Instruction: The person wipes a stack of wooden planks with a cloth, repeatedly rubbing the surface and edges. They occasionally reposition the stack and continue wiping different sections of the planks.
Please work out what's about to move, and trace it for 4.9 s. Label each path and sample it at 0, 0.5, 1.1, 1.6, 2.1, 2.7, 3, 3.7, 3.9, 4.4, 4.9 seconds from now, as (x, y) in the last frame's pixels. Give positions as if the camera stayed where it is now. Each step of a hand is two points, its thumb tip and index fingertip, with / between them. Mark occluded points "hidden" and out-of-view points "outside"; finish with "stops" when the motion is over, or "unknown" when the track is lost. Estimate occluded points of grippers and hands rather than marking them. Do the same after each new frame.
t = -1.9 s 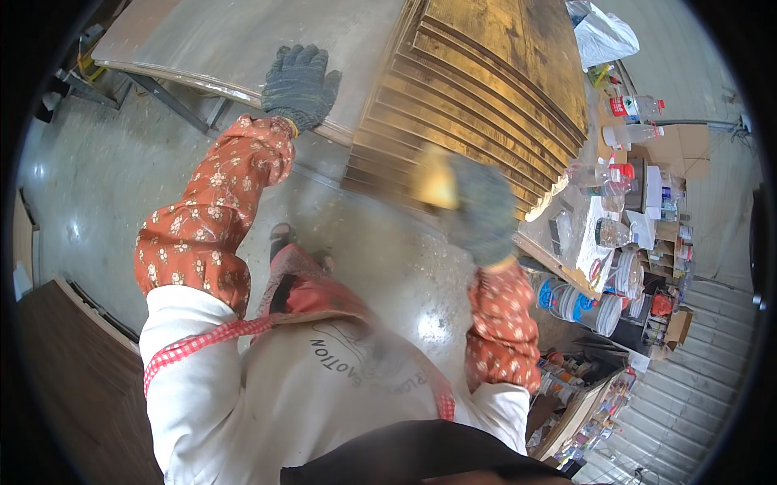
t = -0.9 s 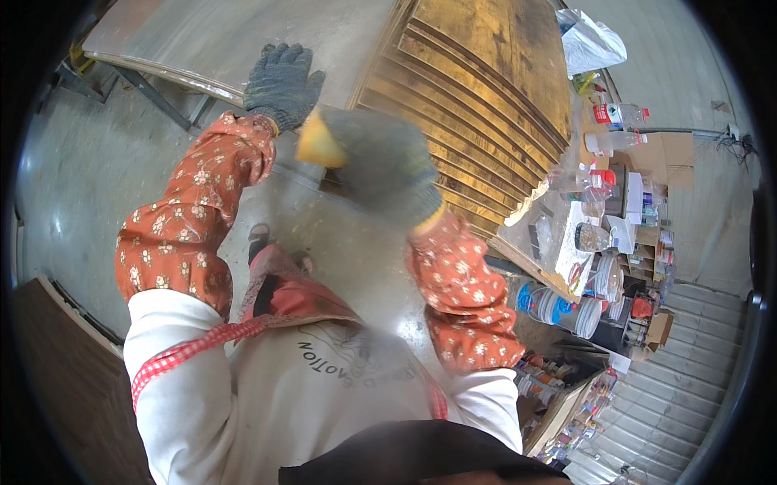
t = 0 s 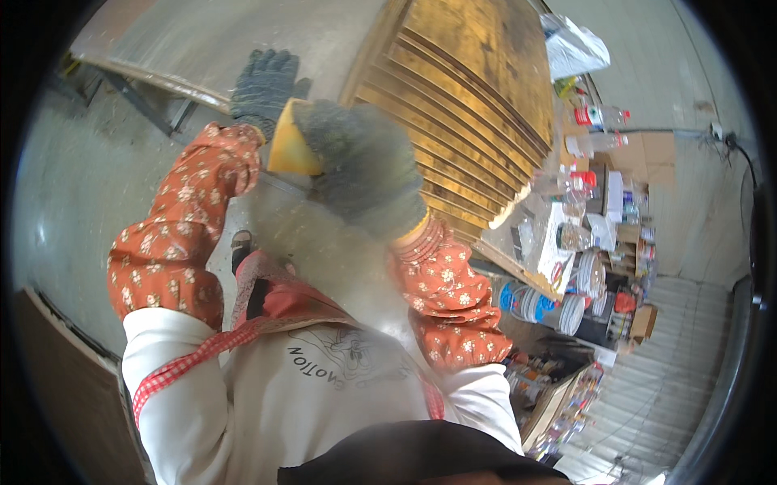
yellow sponge: (293, 141) (518, 241) (473, 190) (386, 169) (497, 206) (530, 223) (507, 208) (508, 199) (539, 214) (258, 110) (477, 173)
left hand: (302, 79)/(289, 55) (300, 80)/(289, 55) (300, 81)/(289, 56) (300, 82)/(287, 57) (299, 80)/(286, 57) (298, 80)/(286, 56) (298, 82)/(286, 58) (299, 80)/(287, 57) (301, 82)/(288, 57) (297, 102)/(294, 69) (301, 83)/(289, 58)
right hand: (330, 168)/(313, 124) (504, 252)/(528, 233) (470, 208)/(491, 179) (408, 187)/(407, 155) (497, 222)/(523, 207) (520, 229)/(539, 214) (501, 225)/(524, 200) (507, 216)/(532, 198) (522, 211)/(547, 202) (292, 124)/(295, 77) (470, 190)/(491, 152)

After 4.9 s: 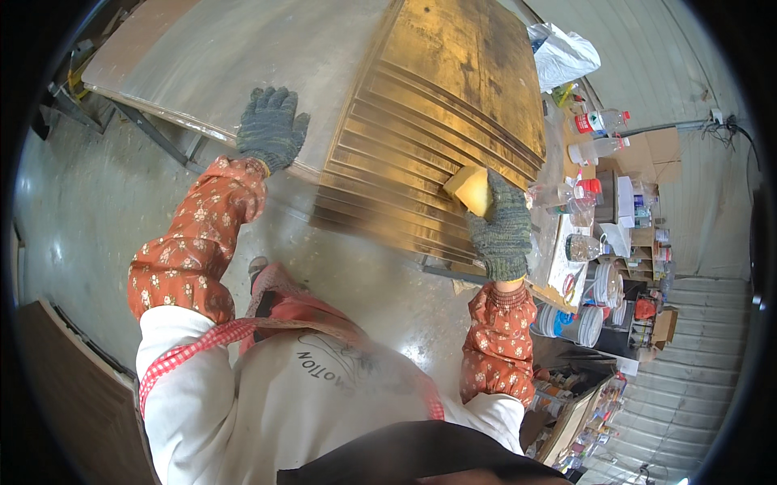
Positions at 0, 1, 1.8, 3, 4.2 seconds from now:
yellow sponge: (469, 190) (458, 178) (534, 216) (528, 221) (515, 197)
left hand: (302, 116)/(290, 93) (328, 142)/(319, 113) (397, 20)/outside (428, 54)/(427, 25) (438, 56)/(434, 24)
right hand: (463, 207)/(480, 168) (446, 193)/(482, 161) (523, 220)/(549, 221) (522, 210)/(540, 215) (508, 202)/(537, 175)

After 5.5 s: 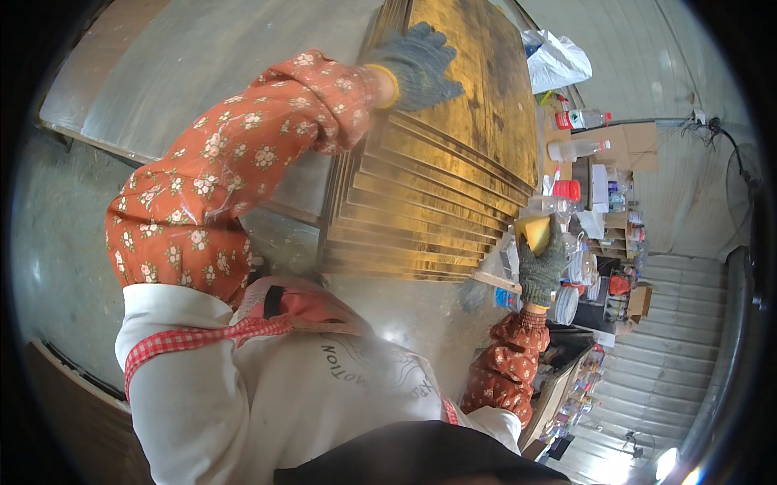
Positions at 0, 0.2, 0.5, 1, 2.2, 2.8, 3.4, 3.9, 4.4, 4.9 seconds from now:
yellow sponge: (534, 233) (435, 186) (418, 195) (463, 199) (536, 226) (528, 228) (527, 195) (530, 204) (527, 178) (533, 194)
left hand: (455, 82)/(444, 46) (452, 86)/(443, 51) (454, 84)/(444, 46) (451, 70)/(444, 43) (405, 51)/(403, 28) (406, 53)/(404, 29) (375, 112)/(367, 79) (355, 113)/(363, 90) (375, 92)/(364, 83) (336, 68)/(365, 56)
right hand: (520, 236)/(548, 213) (430, 207)/(452, 164) (411, 211)/(410, 149) (459, 225)/(480, 176) (519, 226)/(546, 212) (516, 220)/(543, 221) (540, 200)/(538, 188) (542, 207)/(542, 195) (539, 181)/(543, 176) (535, 194)/(553, 180)

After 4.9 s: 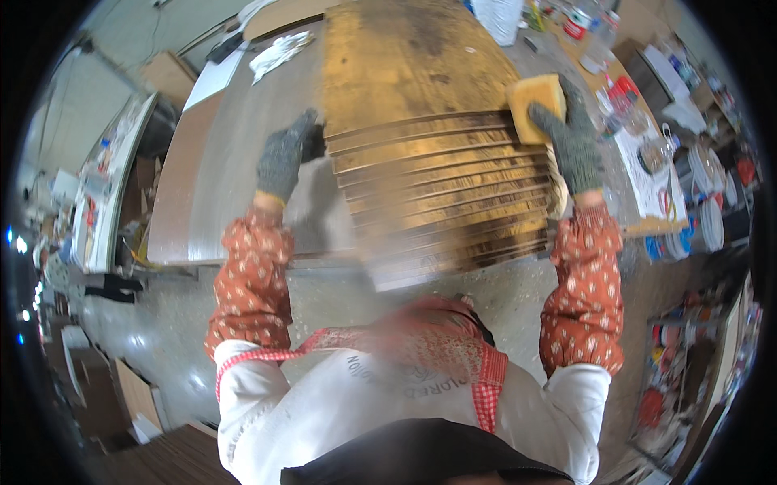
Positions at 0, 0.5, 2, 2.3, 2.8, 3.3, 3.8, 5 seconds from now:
yellow sponge: (535, 107) (314, 146) (565, 109) (396, 110) (536, 100) (577, 99) (588, 122) (625, 134)
left hand: (304, 136)/(315, 115) (354, 119)/(354, 90) (335, 107)/(345, 88) (343, 116)/(355, 92) (351, 111)/(358, 76) (333, 105)/(345, 89) (314, 100)/(315, 86) (282, 127)/(260, 99)
right hand: (527, 104)/(549, 79) (332, 155)/(308, 121) (558, 121)/(573, 89) (408, 125)/(391, 79) (531, 113)/(538, 76) (559, 110)/(578, 75) (575, 137)/(600, 105) (536, 178)/(537, 145)

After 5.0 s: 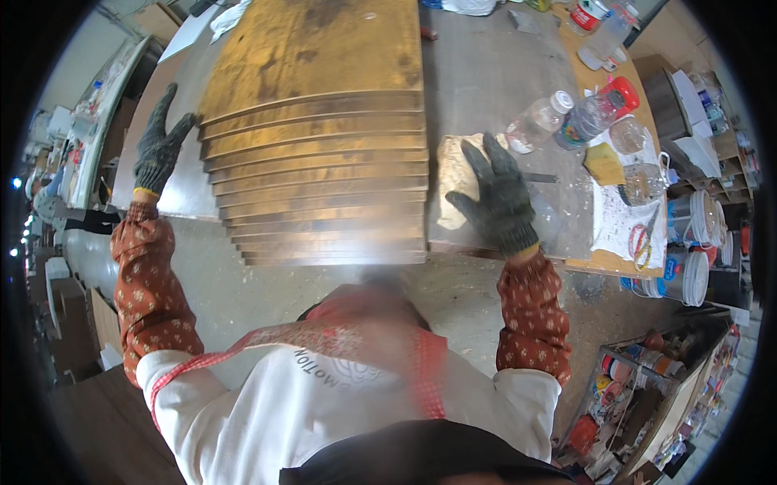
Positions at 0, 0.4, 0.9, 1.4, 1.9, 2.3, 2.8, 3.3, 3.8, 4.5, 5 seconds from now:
crumpled beige cloth: (459, 177) (522, 118) (240, 164) (371, 170) (412, 185) (442, 185) (436, 197) (431, 208) (423, 203) (258, 224) (276, 221)
left hand: (191, 115)/(175, 86) (210, 127)/(194, 88) (218, 152)/(207, 145) (382, 189)/(369, 173) (409, 204)/(392, 181) (441, 208)/(425, 187) (444, 223)/(433, 194) (446, 237)/(448, 200) (448, 224)/(437, 189) (294, 230)/(280, 219) (307, 240)/(282, 224)
right hand: (463, 188)/(473, 148) (531, 104)/(539, 84) (332, 46)/(320, 11) (344, 47)/(337, 26) (343, 44)/(338, 24) (339, 46)/(334, 23) (334, 42)/(333, 25) (325, 50)/(324, 35) (327, 46)/(329, 28) (342, 45)/(337, 19) (357, 36)/(353, 15)

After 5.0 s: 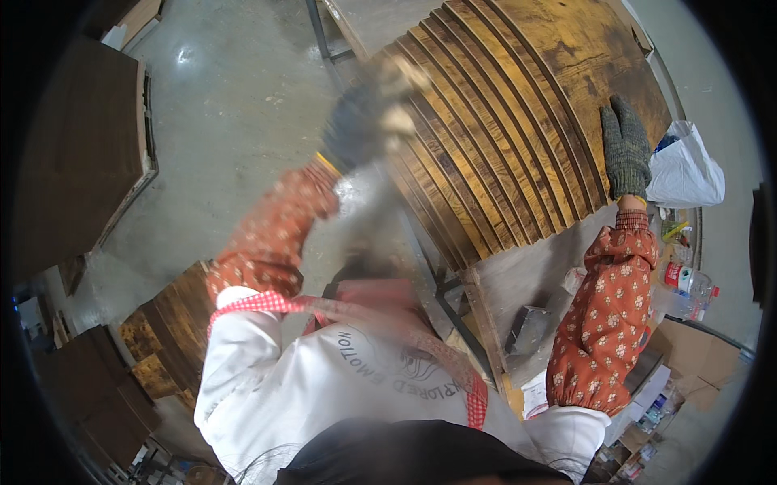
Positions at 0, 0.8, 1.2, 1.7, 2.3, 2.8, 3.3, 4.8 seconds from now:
crumpled beige cloth: (401, 97) (433, 145) (370, 65) (394, 108) (356, 47) (383, 67) (374, 59) (439, 192)
left hand: (408, 137)/(418, 106) (452, 181)/(454, 147) (382, 95)/(381, 74) (445, 128)/(422, 96) (377, 55)/(363, 39) (395, 84)/(386, 70) (383, 70)/(366, 61) (458, 209)/(462, 188)
right hand: (605, 109)/(615, 97) (603, 103)/(611, 94) (606, 105)/(612, 95) (606, 106)/(613, 96) (603, 104)/(611, 95) (604, 109)/(611, 97) (602, 107)/(609, 95) (599, 90)/(605, 74)

